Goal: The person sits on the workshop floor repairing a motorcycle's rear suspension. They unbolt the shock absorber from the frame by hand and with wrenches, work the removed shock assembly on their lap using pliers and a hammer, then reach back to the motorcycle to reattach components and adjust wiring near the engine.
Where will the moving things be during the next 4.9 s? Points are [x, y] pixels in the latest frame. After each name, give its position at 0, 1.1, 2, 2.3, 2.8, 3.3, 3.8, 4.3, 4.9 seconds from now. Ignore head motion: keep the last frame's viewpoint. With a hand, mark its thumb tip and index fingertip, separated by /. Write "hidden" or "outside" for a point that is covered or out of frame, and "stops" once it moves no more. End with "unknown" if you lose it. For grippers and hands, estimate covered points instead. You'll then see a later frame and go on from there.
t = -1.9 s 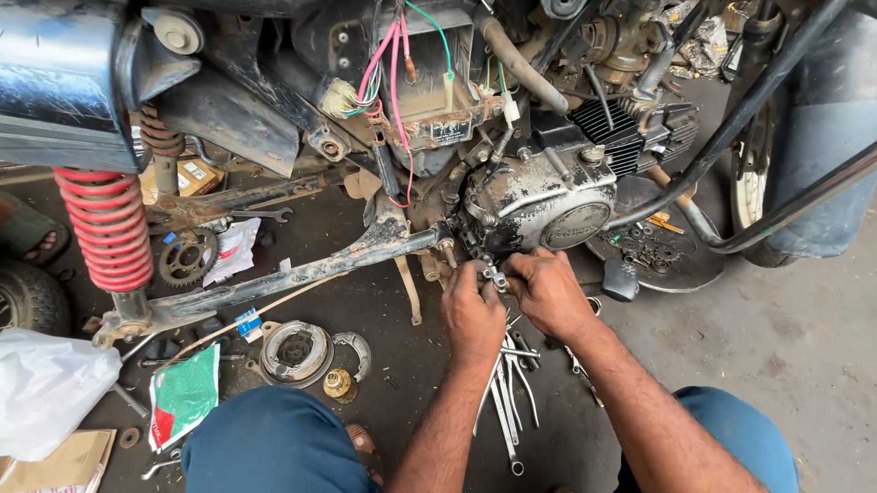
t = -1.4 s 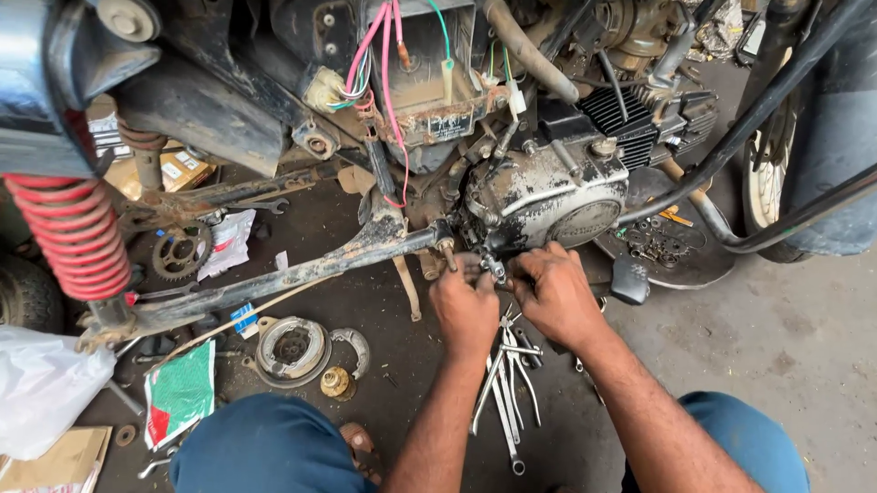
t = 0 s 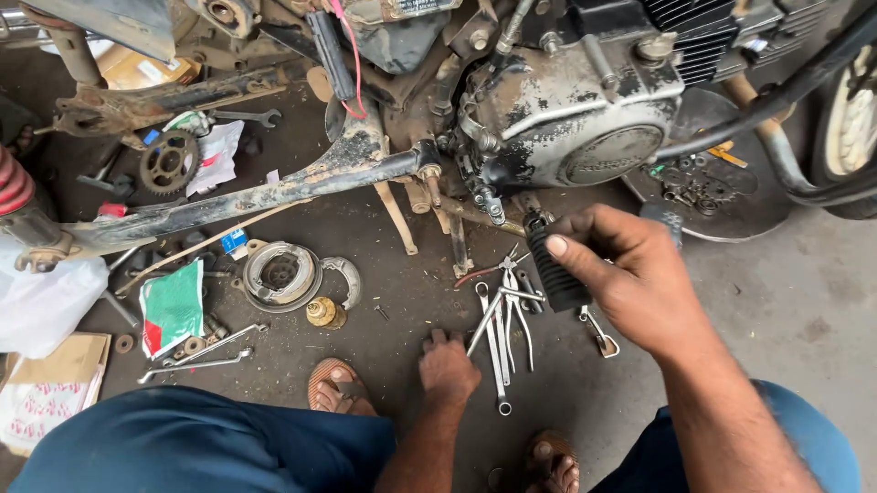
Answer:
chrome kick-start lever: [480, 333] outside [46, 343] outside outside outside outside outside outside
silver combination pliers: [515, 312] [515, 312] [508, 293] [493, 306] [635, 428] outside outside outside outside
left hand: [467, 371]/[453, 343] [448, 447]/[427, 376] [371, 364]/[357, 333] [354, 368]/[370, 323] outside/[481, 408] outside/[487, 412] outside/[478, 401] outside/[461, 403] [470, 485]/[445, 395]
right hand: [553, 247]/[552, 247] [480, 455]/[510, 403] [503, 336]/[524, 332] [515, 339]/[528, 346] outside/[682, 468] outside outside outside/[659, 466] outside

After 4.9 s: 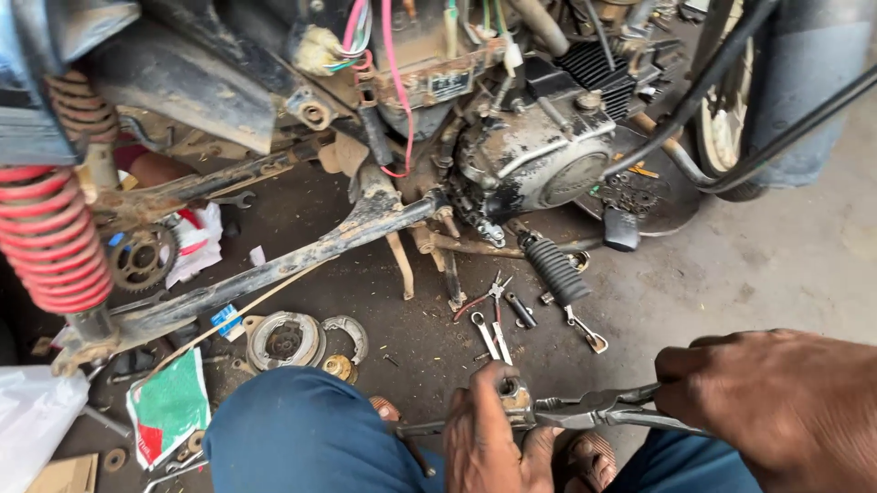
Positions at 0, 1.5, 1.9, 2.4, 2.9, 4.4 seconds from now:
chrome kick-start lever: [514, 404] [507, 381] [509, 381] [512, 380] [507, 377] [540, 363]
silver combination pliers: [603, 409] [541, 409] hidden hidden hidden [502, 399]
left hand: [547, 427]/[509, 362] [539, 409]/[513, 355] [534, 408]/[513, 351] [538, 409]/[520, 354] [530, 407]/[511, 351] [548, 403]/[532, 377]
right hand: [739, 457]/[673, 414] [531, 391]/[523, 380] [529, 379]/[525, 386] [534, 387]/[533, 389] [538, 394]/[536, 386] [576, 364]/[571, 361]

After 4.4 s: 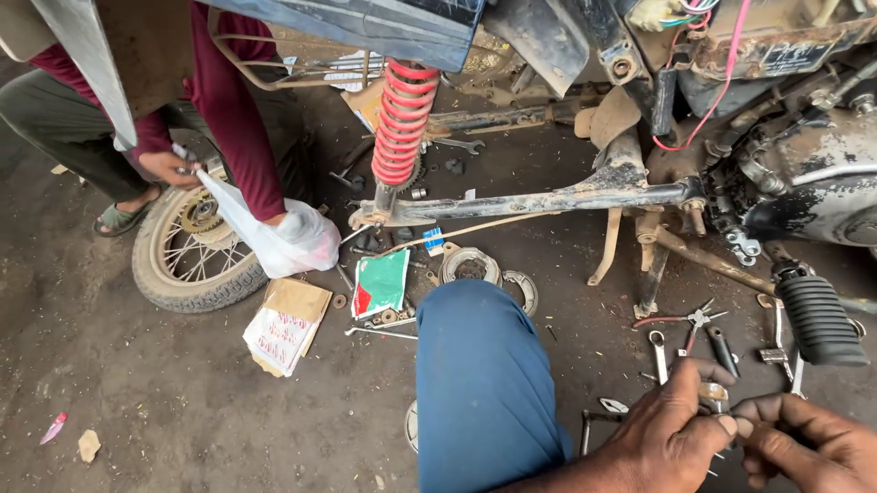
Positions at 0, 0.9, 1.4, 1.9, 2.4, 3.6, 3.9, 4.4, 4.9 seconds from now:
chrome kick-start lever: [713, 398] [674, 383] [669, 385] [659, 391] [599, 345] [694, 428] [695, 429] [689, 435] [685, 440]
thin hacksaw blade: [798, 374] [798, 374] [798, 374] [798, 374] [656, 376] outside outside outside outside
left hand: [724, 436]/[710, 402] [680, 397]/[697, 363] [681, 404]/[689, 363] [655, 384]/[688, 366] [589, 339]/[604, 311] [752, 471]/[733, 420] [755, 465]/[737, 421] [748, 473]/[724, 446] [736, 490]/[719, 458]
right hand: [751, 425]/[745, 419] [693, 414]/[686, 417] [693, 403]/[690, 407] [706, 387]/[700, 388] [638, 379]/[646, 373] [770, 482]/[756, 431] [754, 475]/[750, 440] [748, 465]/[764, 454] [771, 479]/[756, 449]

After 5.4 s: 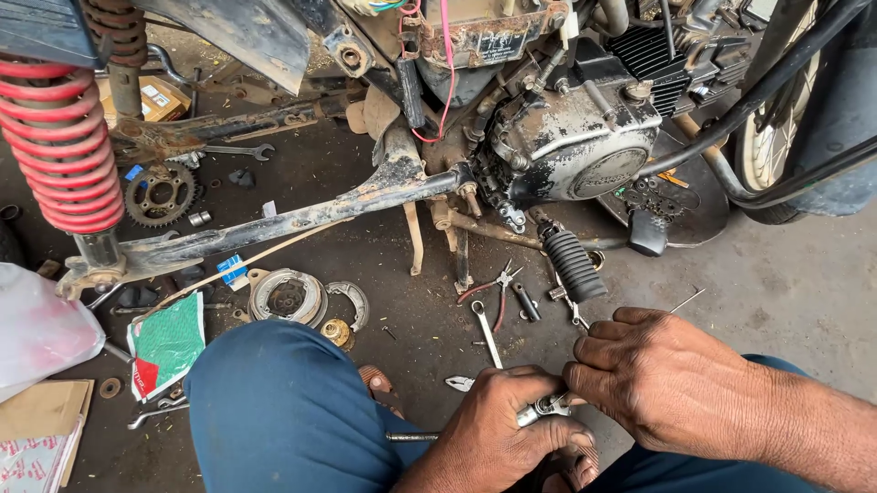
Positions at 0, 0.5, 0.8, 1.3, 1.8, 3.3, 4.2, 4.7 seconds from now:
chrome kick-start lever: [543, 408] [532, 401] [508, 371] [515, 345] [519, 314] [527, 306] [521, 308] [532, 317]
thin hacksaw blade: [680, 305] [590, 370] [561, 430] [568, 412] [579, 384] hidden hidden hidden
left hand: [587, 443]/[568, 407] [586, 436]/[577, 383] [552, 390]/[531, 313] [523, 363]/[504, 269] [534, 334]/[522, 231] [526, 324]/[528, 234] [532, 321]/[532, 265] [525, 319]/[520, 312]
right hand: [591, 419]/[593, 389] [581, 394]/[573, 371] [541, 375]/[527, 370] [535, 363]/[525, 321] [539, 306]/[539, 295] [530, 304]/[522, 296] [542, 293]/[534, 300] [543, 293]/[525, 300]

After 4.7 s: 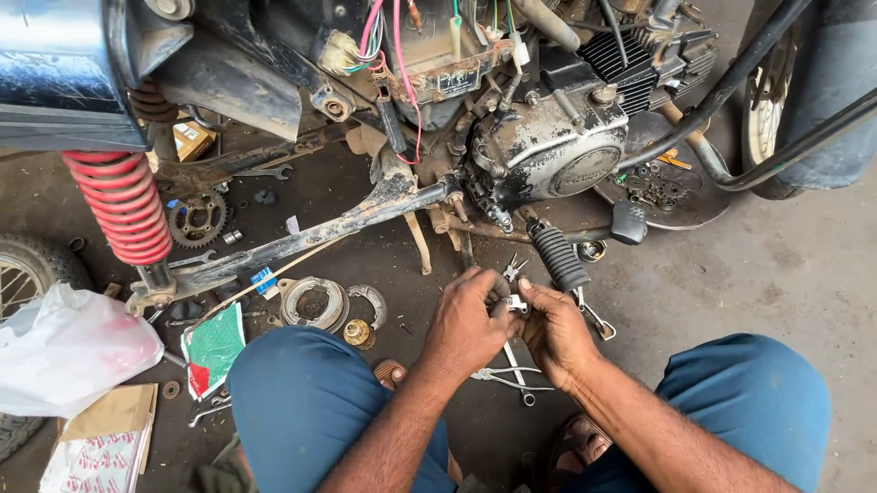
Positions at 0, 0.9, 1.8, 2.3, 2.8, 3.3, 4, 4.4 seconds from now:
left hand: [506, 305]/[501, 300] [509, 323]/[497, 307] [506, 319]/[502, 290] [510, 314]/[516, 280] [509, 314]/[517, 281] [516, 324]/[519, 280] [518, 321]/[507, 294] [517, 318]/[511, 287]

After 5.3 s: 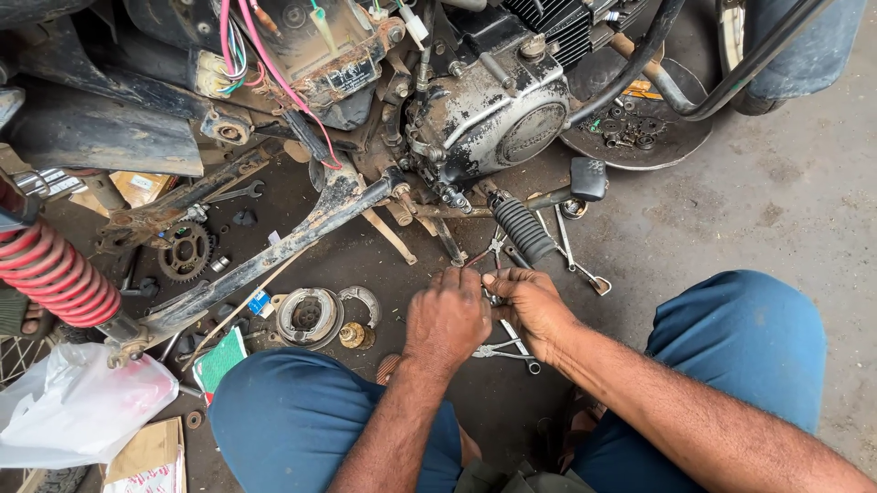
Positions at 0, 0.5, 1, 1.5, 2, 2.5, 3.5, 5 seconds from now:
chrome kick-start lever: [492, 297] [484, 301] [477, 301] [385, 286] [374, 277] [402, 296] [433, 306] [474, 298]
silver combination pliers: [497, 351] [497, 351] [497, 351] [497, 351] [490, 348] [524, 347] [513, 318] [556, 313]
left hand: [479, 298]/[467, 287] [488, 323]/[486, 297] [461, 305]/[471, 297] [360, 279]/[388, 266] [356, 273]/[371, 263] [429, 297]/[412, 272] [440, 311]/[429, 276] [442, 262]/[466, 257]
right hand: [487, 277]/[485, 282] [490, 276]/[486, 283] [496, 278]/[488, 289] [464, 314]/[460, 305] [507, 357]/[503, 323] [508, 362]/[509, 344] [532, 407]/[522, 391] [481, 312]/[473, 301]

